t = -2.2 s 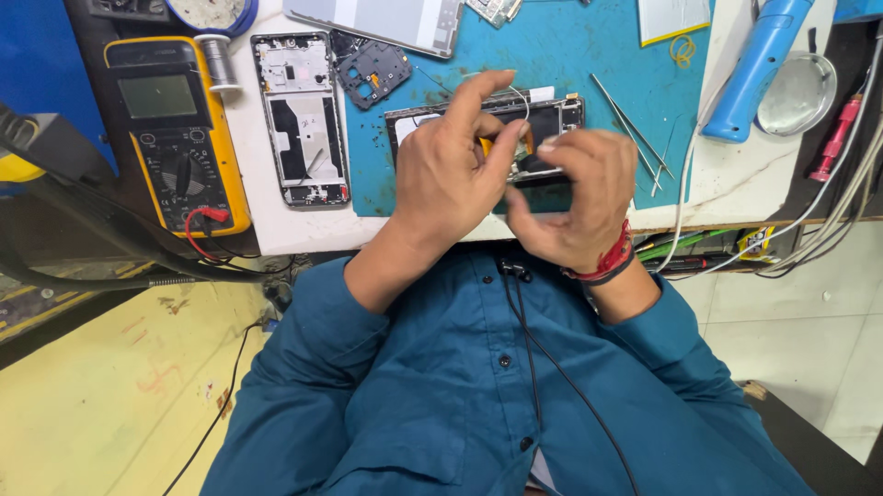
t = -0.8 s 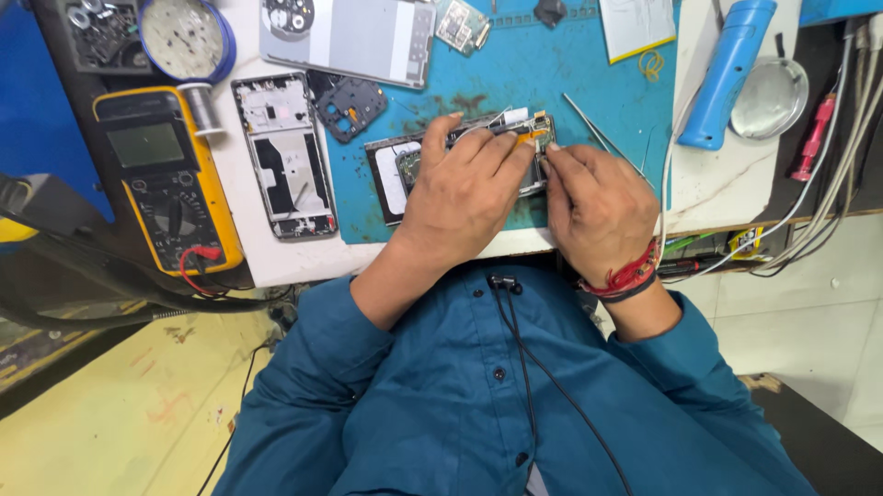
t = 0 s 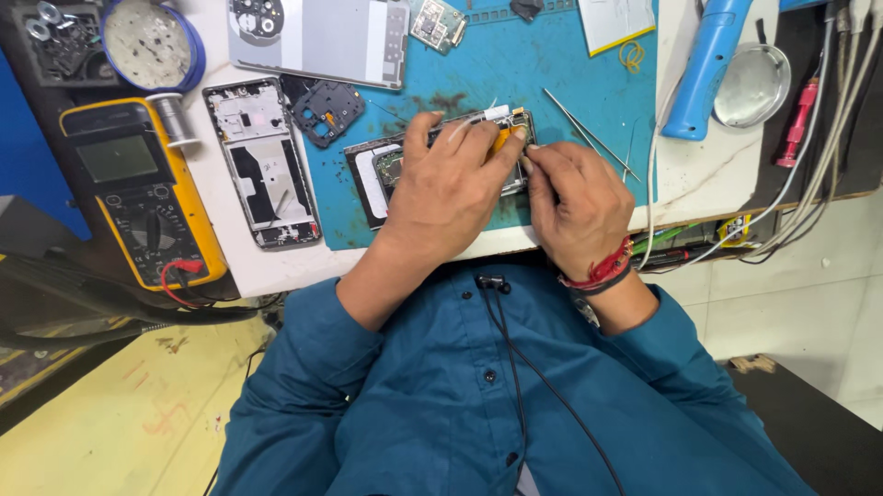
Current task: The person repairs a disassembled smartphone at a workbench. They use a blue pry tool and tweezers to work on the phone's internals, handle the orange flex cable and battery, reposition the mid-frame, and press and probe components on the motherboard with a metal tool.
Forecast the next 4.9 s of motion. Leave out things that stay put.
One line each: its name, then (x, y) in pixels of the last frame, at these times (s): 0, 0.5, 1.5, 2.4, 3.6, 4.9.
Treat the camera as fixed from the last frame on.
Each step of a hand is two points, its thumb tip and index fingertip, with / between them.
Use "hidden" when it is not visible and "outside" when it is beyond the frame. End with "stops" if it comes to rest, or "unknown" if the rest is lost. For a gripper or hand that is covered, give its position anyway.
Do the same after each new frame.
opened smartphone with orange flex cable: (454, 161) (454, 160) (455, 156) (455, 117) stops
left hand: (499, 166)/(518, 130) (498, 172)/(517, 131) (522, 177)/(521, 133) (466, 213)/(465, 192) (464, 220)/(471, 199) (424, 184)/(480, 118)
right hand: (534, 164)/(534, 150) (533, 164)/(539, 143) (551, 166)/(555, 141) (511, 208)/(497, 191) (512, 213)/(499, 199) (589, 146)/(614, 118)

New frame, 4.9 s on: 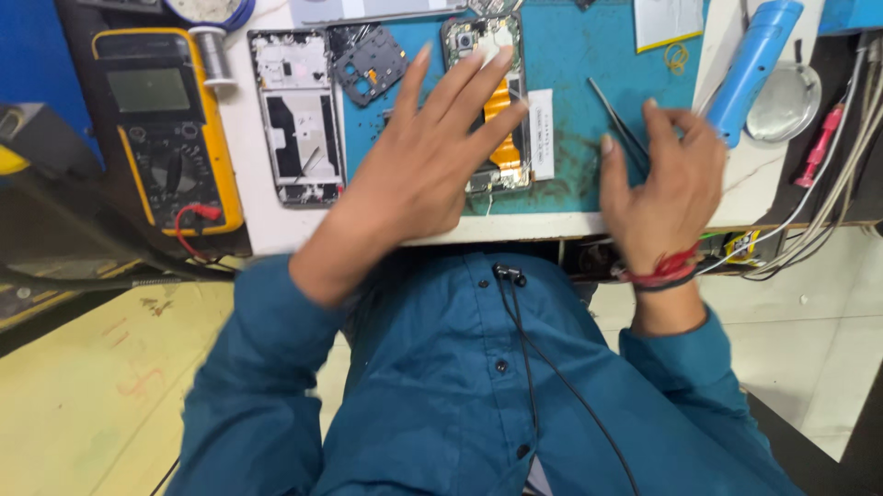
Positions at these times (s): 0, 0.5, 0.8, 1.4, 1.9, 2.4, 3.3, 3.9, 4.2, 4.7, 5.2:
opened smartphone with orange flex cable: (488, 105) (470, 133) (463, 146) (464, 147) (465, 148) (465, 148) (463, 148) stops
metal tweezers: (622, 128) (721, 145) (664, 191) (568, 223) (572, 221) (605, 180) (597, 191) (595, 195) (592, 197) (588, 203) (605, 168)
left hand: (446, 165)/(513, 103) (503, 186)/(483, 98) (510, 188)/(465, 103) (511, 163)/(503, 81) (518, 151)/(520, 91) (516, 147)/(519, 97) (514, 154)/(526, 116) (502, 157)/(523, 115) (505, 157)/(519, 116) stops
right hand: (613, 148)/(642, 121) (669, 149)/(694, 137) (611, 169)/(631, 163) (541, 187)/(554, 180) (547, 189)/(560, 185) (558, 165)/(573, 149) (551, 173)/(562, 160) (547, 177)/(559, 166) (545, 181)/(557, 168) (542, 186)/(556, 174) (594, 151)/(585, 142)

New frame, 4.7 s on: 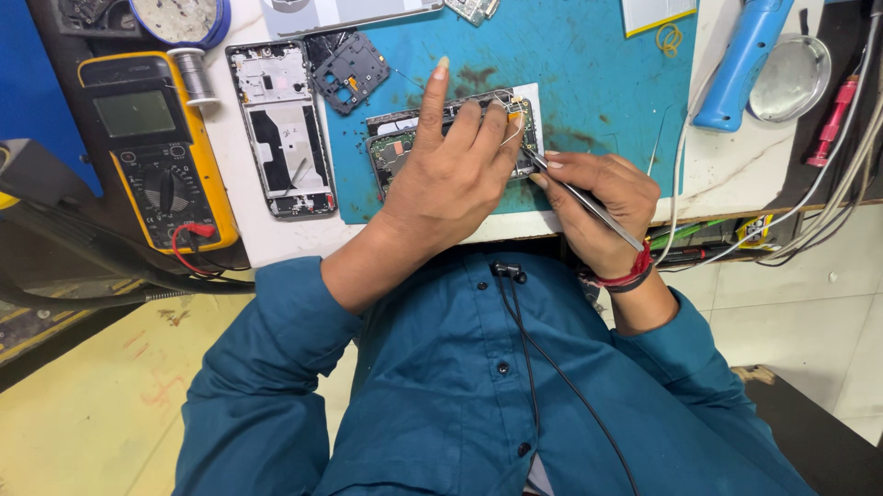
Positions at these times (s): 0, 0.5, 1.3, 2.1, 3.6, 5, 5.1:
metal tweezers: (584, 198) (599, 161) (557, 118) (557, 123) (550, 118) (601, 80) (609, 82)
left hand: (501, 156)/(511, 110) (498, 154)/(507, 113) (496, 160)/(509, 118) (510, 178)/(518, 121) (521, 193)/(511, 112) stops
right hand: (540, 181)/(554, 168) (591, 142)/(583, 133) (532, 131)/(545, 120) (537, 141)/(547, 121) (535, 132)/(549, 117) (595, 111)/(607, 83) (582, 130)/(583, 102)

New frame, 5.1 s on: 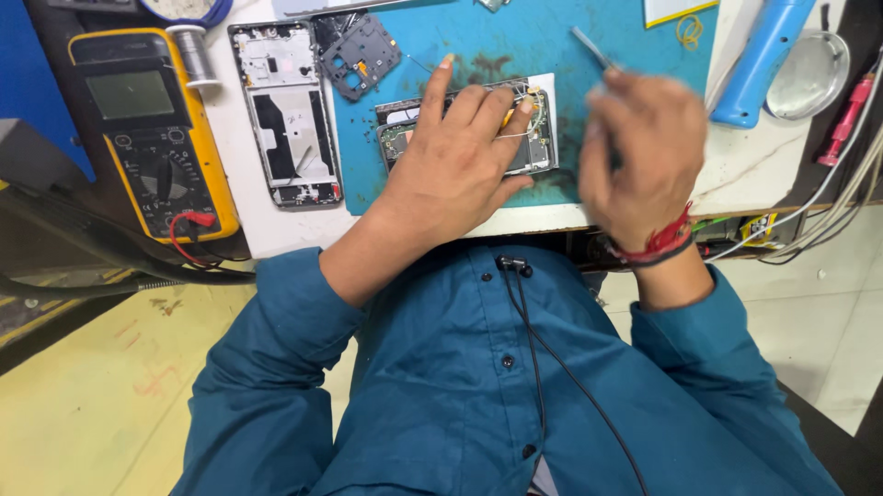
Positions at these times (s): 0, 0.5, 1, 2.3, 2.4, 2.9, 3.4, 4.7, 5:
opened smartphone with orange flex cable: (464, 136) (462, 141) (462, 142) (466, 140) (465, 140) (486, 182) (498, 199) stops
left hand: (523, 185)/(529, 103) (521, 177)/(525, 102) (522, 178)/(527, 103) (510, 182)/(521, 113) (500, 151)/(518, 113) (494, 193)/(525, 177) (498, 210)/(537, 206) (469, 243)/(512, 234) (468, 251)/(512, 236)
right hand: (592, 123)/(595, 95) (539, 173)/(538, 122) (542, 169)/(537, 122) (559, 148)/(540, 121) (557, 150)/(539, 124) (547, 201)/(560, 185) (544, 233)/(562, 215) (529, 257)/(541, 233) (531, 261)/(540, 238)

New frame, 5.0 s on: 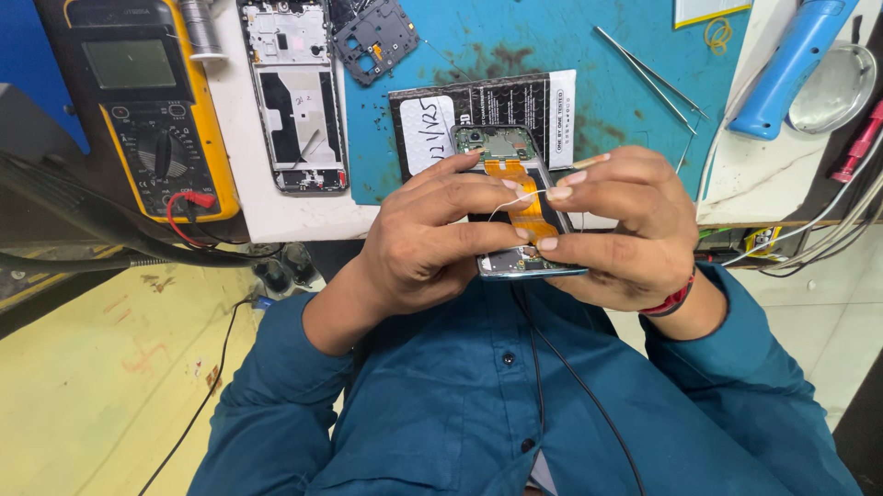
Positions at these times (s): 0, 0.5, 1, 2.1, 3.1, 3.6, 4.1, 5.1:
opened smartphone with orange flex cable: (512, 196) (513, 197) (515, 197) (478, 126) (438, 128) (428, 134) (428, 139) (436, 167)
left hand: (471, 246)/(519, 235) (481, 245)/(524, 240) (480, 245)/(523, 241) (475, 210)/(491, 198) (512, 216)/(520, 189) (512, 219)/(516, 189) (512, 223)/(513, 187) (528, 222)/(524, 199)
right hand: (535, 261)/(548, 239) (537, 256)/(550, 254) (534, 257)/(555, 249) (541, 207)/(534, 181) (600, 165)/(547, 176) (563, 185)/(542, 175) (549, 191)/(543, 177) (559, 184)/(551, 172)

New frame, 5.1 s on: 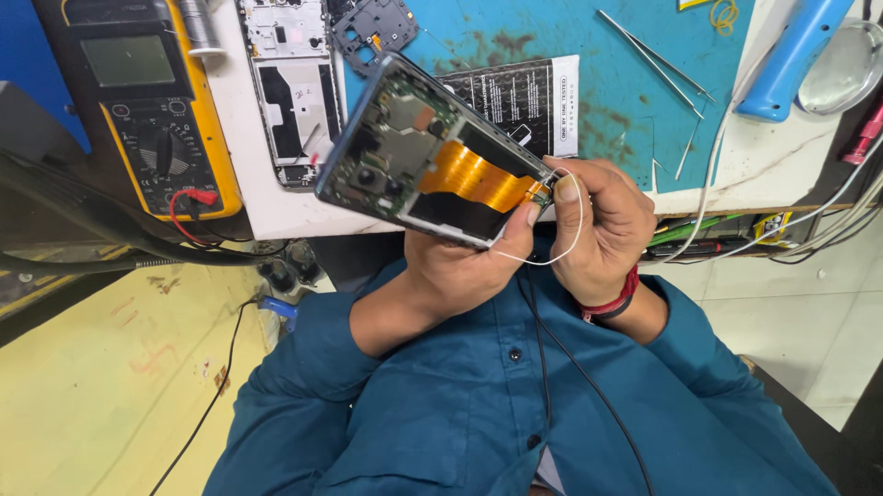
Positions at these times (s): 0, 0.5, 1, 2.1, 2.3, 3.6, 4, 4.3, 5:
opened smartphone with orange flex cable: (439, 160) (455, 193) (442, 175) (444, 192) (446, 196) (443, 188) (446, 196) (454, 225) (458, 221)
left hand: (533, 213)/(528, 189) (537, 212)/(529, 182) (527, 281)/(492, 127) (525, 296)/(492, 146) (529, 299)/(496, 148) (525, 289)/(488, 147) (528, 290)/(491, 151) (537, 302)/(502, 162) (536, 301)/(500, 166)
right hand: (563, 174)/(555, 162) (565, 174)/(558, 161) (588, 168)/(565, 161) (547, 198)/(577, 178) (558, 193)/(568, 183) (543, 198)/(559, 182) (537, 201)/(552, 179) (549, 199)/(550, 179) (539, 199)/(546, 185)

